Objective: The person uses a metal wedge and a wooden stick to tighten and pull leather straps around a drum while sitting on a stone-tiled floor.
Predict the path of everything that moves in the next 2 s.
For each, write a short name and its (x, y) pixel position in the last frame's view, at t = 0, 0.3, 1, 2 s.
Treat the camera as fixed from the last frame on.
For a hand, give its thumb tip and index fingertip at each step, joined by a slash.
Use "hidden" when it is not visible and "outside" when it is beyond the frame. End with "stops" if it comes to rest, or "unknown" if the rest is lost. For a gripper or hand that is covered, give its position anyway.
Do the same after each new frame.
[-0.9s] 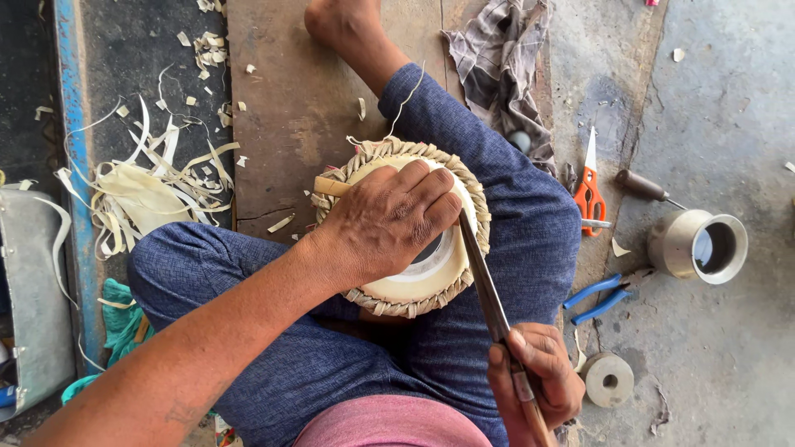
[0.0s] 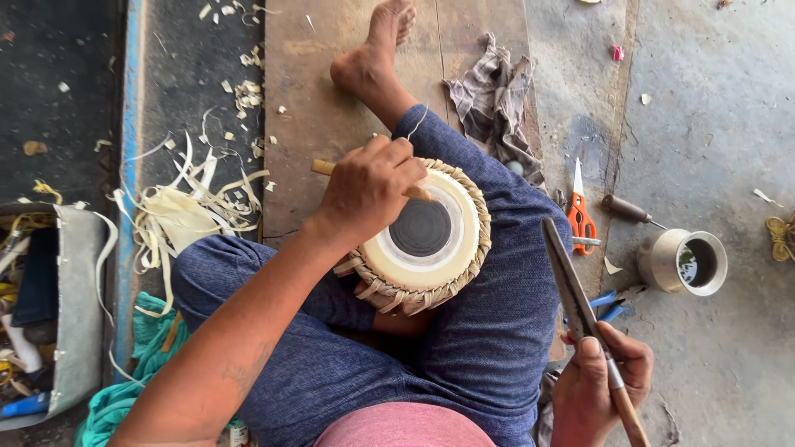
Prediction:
long metal blade with wooden handle: (594, 335) (595, 335) (508, 240) (514, 223)
short wooden stick: (371, 180) (285, 93) hidden hidden
thin leather strip: (414, 129) (360, 101) hidden hidden
left hand: (427, 182)/(418, 174) (316, 98)/(306, 90) (366, 188)/(358, 191) (368, 231)/(346, 241)
right hand: (591, 343)/(603, 339) (597, 342)/(607, 339) (519, 248)/(517, 232) (523, 223)/(520, 211)

